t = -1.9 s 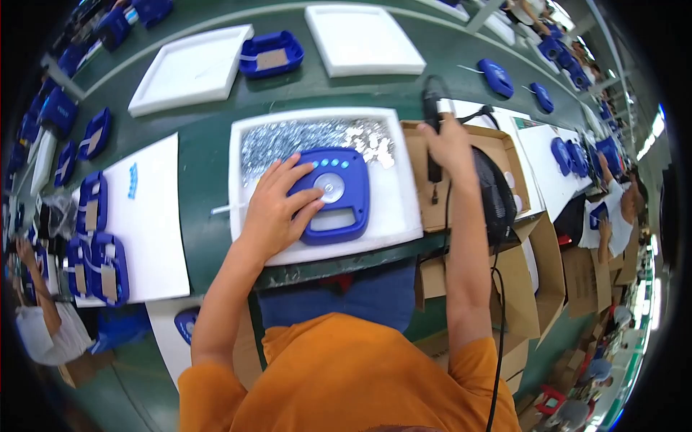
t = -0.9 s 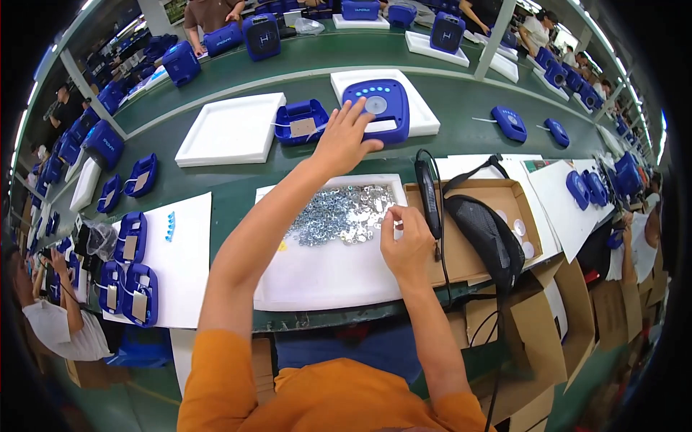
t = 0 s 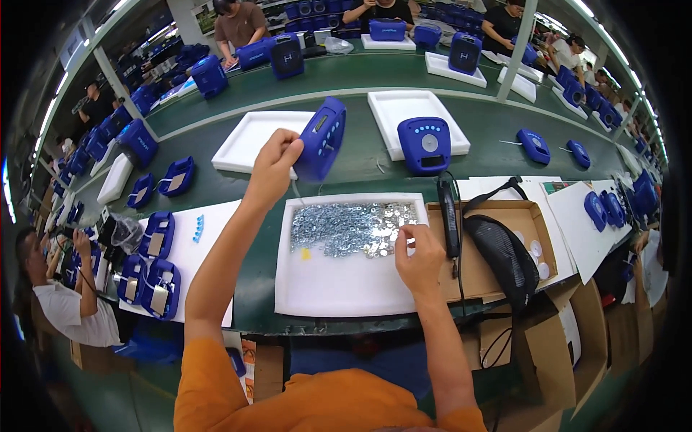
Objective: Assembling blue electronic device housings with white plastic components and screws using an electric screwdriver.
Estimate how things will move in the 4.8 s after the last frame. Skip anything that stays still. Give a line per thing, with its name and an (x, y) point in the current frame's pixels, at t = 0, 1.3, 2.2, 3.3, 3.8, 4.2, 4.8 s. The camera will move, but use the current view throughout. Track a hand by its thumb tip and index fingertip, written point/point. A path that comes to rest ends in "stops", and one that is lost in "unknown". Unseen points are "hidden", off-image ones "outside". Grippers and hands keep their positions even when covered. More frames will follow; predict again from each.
blue device housing: (321, 140) (354, 265) stops
white plastic disc: hidden hidden hidden hidden (546, 238) (527, 216) (360, 259)
left hand: (298, 142)/(301, 144) (303, 265)/(298, 268) (298, 245)/(300, 241) (293, 251)/(291, 251) (296, 258)/(295, 258) (303, 259)/(302, 258) (331, 261)/(328, 256)
right hand: (401, 234)/(402, 231) (392, 253)/(393, 255) (543, 220)/(544, 221) (535, 241)/(545, 244) (540, 236)/(548, 234) (530, 207)/(529, 207) (365, 245)/(371, 236)

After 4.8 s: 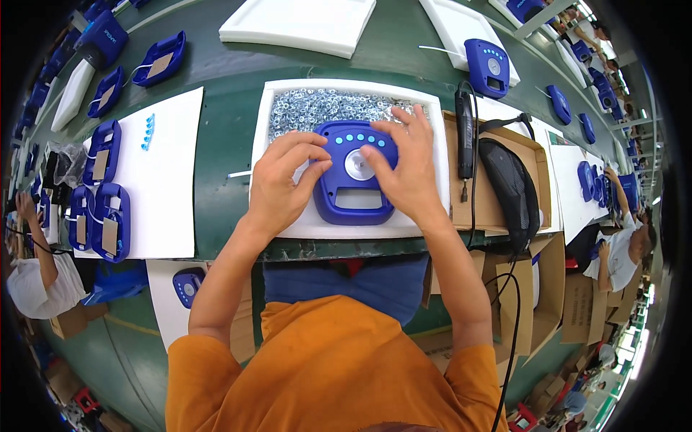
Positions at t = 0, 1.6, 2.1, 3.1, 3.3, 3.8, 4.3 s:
left hand: (325, 164)/(322, 158) (340, 152)/(339, 149) (351, 166)/(355, 165) (346, 197)/(349, 167) (347, 195)/(346, 169) (343, 192)/(350, 166) (340, 193)/(348, 172)
right hand: (369, 147)/(376, 137) (371, 173)/(368, 167) (395, 183)/(396, 179) (350, 219)/(361, 187) stops

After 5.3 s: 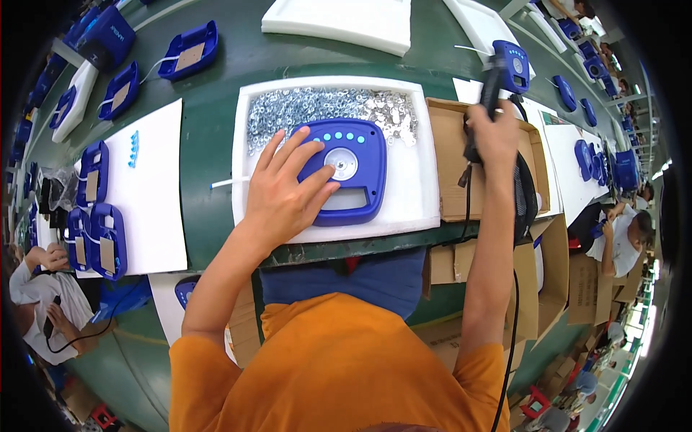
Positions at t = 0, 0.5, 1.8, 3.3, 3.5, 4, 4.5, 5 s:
blue device housing: (338, 172) (344, 170) (345, 168) (405, 19) stops
black electric screwdriver: (484, 110) (466, 114) (467, 84) (452, 122) stops
white plastic disc: (341, 164) (353, 160) (354, 158) hidden hidden hidden hidden hidden
small cardboard box of white discs: (449, 270) (449, 270) (449, 270) (449, 270) (449, 270) (457, 255) (457, 253) (465, 256)
left hand: (332, 183)/(329, 170) (336, 183)/(336, 169) (336, 182)/(337, 168) (372, 69)/(378, 48) (315, 197)/(335, 180) (311, 267)/(322, 256) (331, 268)/(346, 258) (331, 262)/(344, 253)
right hand: (472, 108)/(484, 112) (428, 92)/(442, 78) (469, 68)/(458, 46) (392, 237)/(399, 238) (411, 277)/(415, 277) (436, 249)/(438, 248) (431, 244)/(430, 243) (443, 290)/(447, 293)

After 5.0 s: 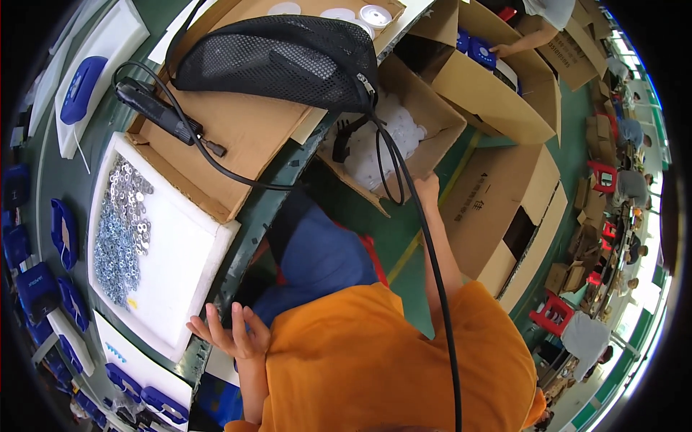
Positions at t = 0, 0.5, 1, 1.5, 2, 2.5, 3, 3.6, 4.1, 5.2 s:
small cardboard box of white discs: (389, 135) (391, 139) (388, 148) (394, 152) (392, 160) stops
left hand: (240, 309)/(234, 301) (247, 318)/(248, 309) (259, 310)/(268, 302) (248, 308)/(256, 299) (244, 303)/(253, 294) (180, 355)/(164, 349) (173, 383)/(161, 371) (176, 373)/(170, 358) (176, 373)/(170, 359) (170, 374)/(161, 358)
right hand: (412, 174)/(421, 170) (445, 166)/(445, 162) (444, 197)/(446, 191) (459, 198)/(460, 191) (449, 209)/(452, 203) (399, 181)/(409, 164) (362, 181)/(381, 154) (370, 186)/(373, 160) (365, 185)/(364, 164) (456, 151)/(461, 141)

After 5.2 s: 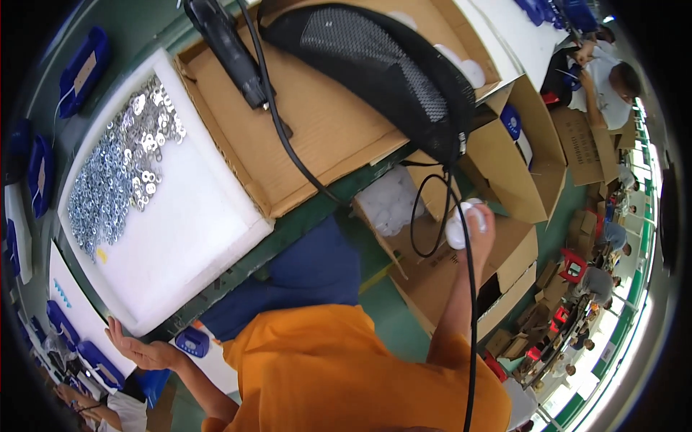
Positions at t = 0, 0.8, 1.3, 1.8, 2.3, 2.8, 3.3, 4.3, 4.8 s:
handful of white plastic discs: (465, 224) outside (410, 19) (410, 19) (410, 19) (410, 19) (410, 19) hidden hidden
handful of white plastic discs: hidden hidden hidden hidden hidden (386, 205) (501, 173) (404, 13) (404, 13)
left hand: (120, 343)/(113, 320) (122, 332)/(112, 315) (117, 342)/(106, 322) (115, 349)/(103, 333) (115, 345)/(104, 324) (117, 343)/(105, 319) (125, 341)/(113, 317) (134, 340)/(121, 318) (129, 341)/(118, 319)
right hand: (465, 210)/(471, 203) (420, 21)/outside (412, 179)/(409, 180) (359, 230)/(369, 218) (342, 189)/(354, 181) (377, 197)/(386, 190) (500, 169)/(511, 153) (466, 159)/(459, 163) (365, 190)/(391, 176)

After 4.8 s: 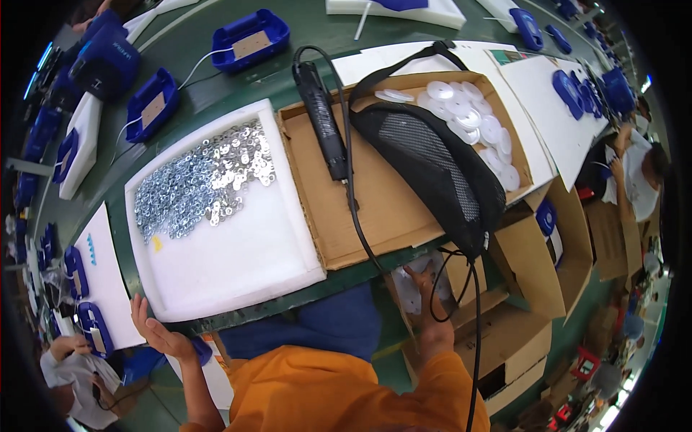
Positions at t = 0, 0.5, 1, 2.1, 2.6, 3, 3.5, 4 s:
blue device housing: (151, 105) (151, 105) (151, 105) (151, 105) (151, 105) (151, 105) (151, 105) (187, 76)
handful of white plastic discs: hidden hidden hidden (431, 275) (535, 191) (481, 126) (461, 120) (461, 120)
left hand: (146, 321)/(143, 299) (143, 321)/(129, 302) (140, 326)/(128, 306) (139, 322)/(129, 299) (154, 322)/(142, 300) (161, 321)/(146, 302) (116, 292)/(115, 278) (193, 115)/(191, 96)
right hand: (400, 267)/(427, 259) (381, 272)/(395, 260) (383, 286)/(393, 277) (421, 277)/(422, 278) (518, 190)/(526, 184) (471, 129)/(484, 105) (521, 230)/(515, 243) (247, 357)/(242, 344)

